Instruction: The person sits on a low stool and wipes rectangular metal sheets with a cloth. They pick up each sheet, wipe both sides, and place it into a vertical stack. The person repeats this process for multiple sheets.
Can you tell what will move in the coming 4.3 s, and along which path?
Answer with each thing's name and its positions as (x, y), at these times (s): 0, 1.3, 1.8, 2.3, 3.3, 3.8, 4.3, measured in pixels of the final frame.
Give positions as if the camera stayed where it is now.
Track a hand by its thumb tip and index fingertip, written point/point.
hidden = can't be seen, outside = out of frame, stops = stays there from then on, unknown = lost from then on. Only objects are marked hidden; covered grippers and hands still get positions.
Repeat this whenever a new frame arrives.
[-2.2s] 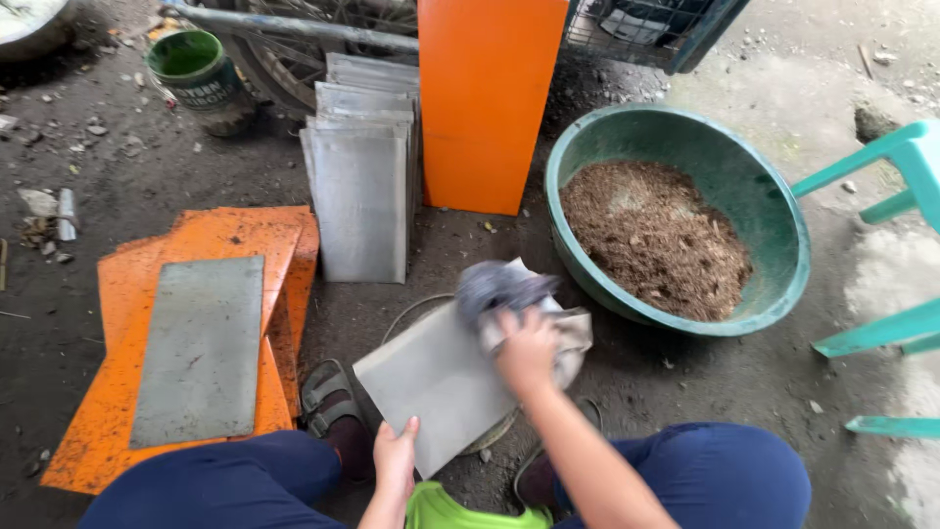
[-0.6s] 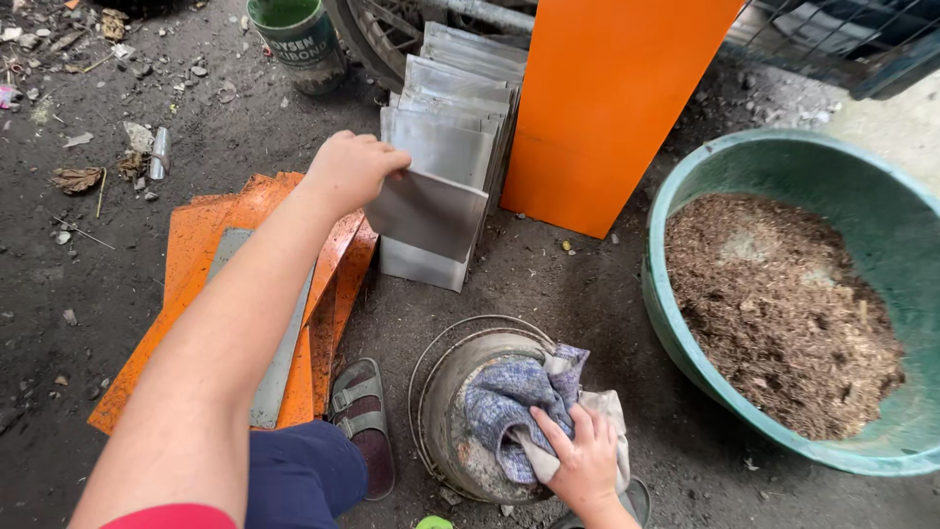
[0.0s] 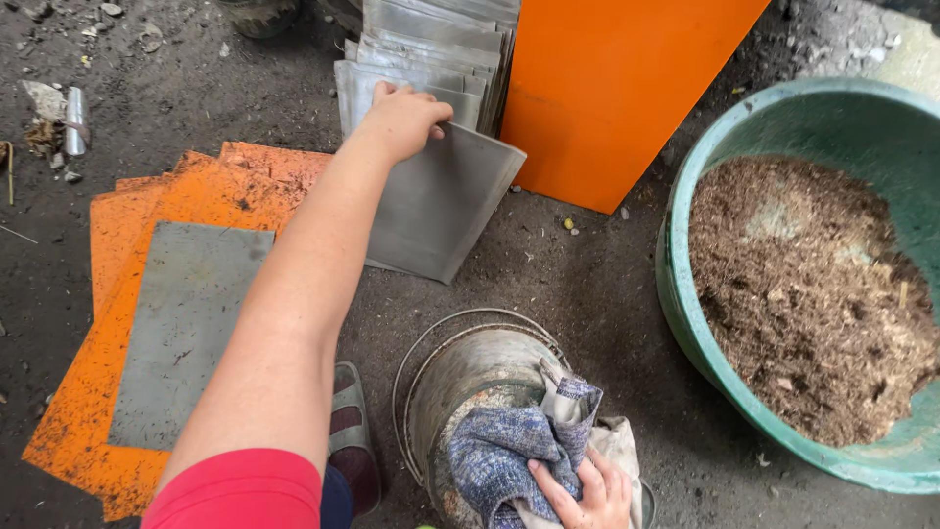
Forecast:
rectangular metal sheet: (429, 198) (411, 174) stops
rectangular metal sheet: (188, 335) (188, 335) (188, 335) (166, 329) (511, 377) (531, 377) (508, 392)
blue-gray and beige cloth: (536, 456) (536, 425) (549, 379) (549, 388) (860, 402) (447, 405) (674, 339)
left hand: (430, 126)/(437, 124) (205, 243)/(194, 208) (232, 390)/(256, 384) (171, 387)/(167, 373) (385, 415)/(388, 411) (401, 400)/(398, 390) (403, 404)/(390, 397)
right hand: (542, 495)/(533, 461) (530, 459)/(536, 427) (554, 421)/(543, 376) (544, 413)/(542, 376) (852, 415)/(919, 387) (427, 435)/(441, 377) (665, 372)/(679, 331)

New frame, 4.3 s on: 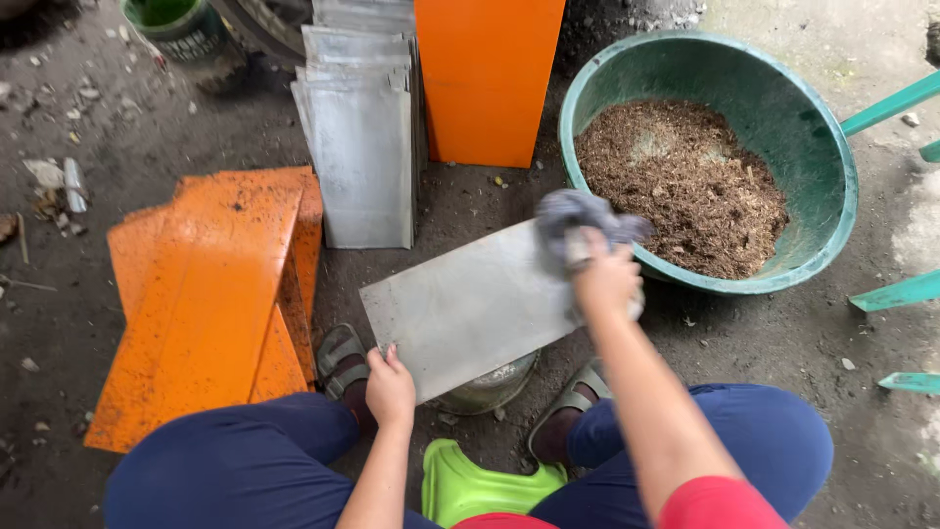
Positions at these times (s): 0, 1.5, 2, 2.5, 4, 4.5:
rectangular metal sheet: (473, 309) (492, 308) (485, 323) (467, 335) (473, 358) (464, 344)
blue-gray and beige cloth: (587, 242) (428, 346) (684, 283) (639, 276) (516, 291) (544, 246)
left hand: (392, 341)/(381, 344) (395, 343)/(383, 341) (389, 297)/(371, 278) (406, 353)/(389, 351) (386, 362)/(371, 365) (379, 339)/(364, 345)
right hand: (588, 269)/(589, 235) (440, 366)/(421, 327) (668, 289)/(708, 258) (633, 280)/(675, 258) (514, 324)/(512, 294) (538, 292)/(548, 268)

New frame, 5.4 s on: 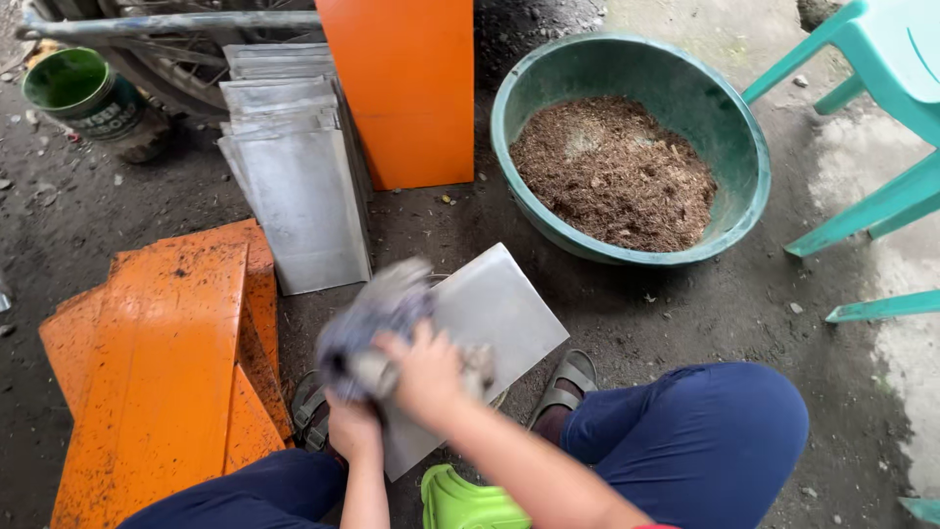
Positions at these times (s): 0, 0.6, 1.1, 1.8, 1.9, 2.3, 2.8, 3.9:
rectangular metal sheet: (452, 353) (443, 341) (445, 338) (449, 335) (448, 339) (441, 336) (433, 318) (422, 325)
blue-gray and beige cloth: (389, 341) (619, 286) (583, 265) (349, 369) (408, 301) (609, 259) (600, 272) (514, 247)
left hand: (356, 379)/(338, 382) (344, 346)/(319, 350) (336, 349)/(277, 344) (378, 407)/(371, 399) (378, 405)/(372, 398) (403, 437)/(377, 380) (362, 412)/(377, 372) (348, 373)/(336, 377)
right hand: (408, 365)/(388, 332) (610, 283)/(633, 250) (577, 269)/(614, 237) (367, 382)/(342, 352) (420, 321)/(401, 292) (602, 259)/(629, 227) (601, 261)/(622, 243) (506, 266)/(527, 240)

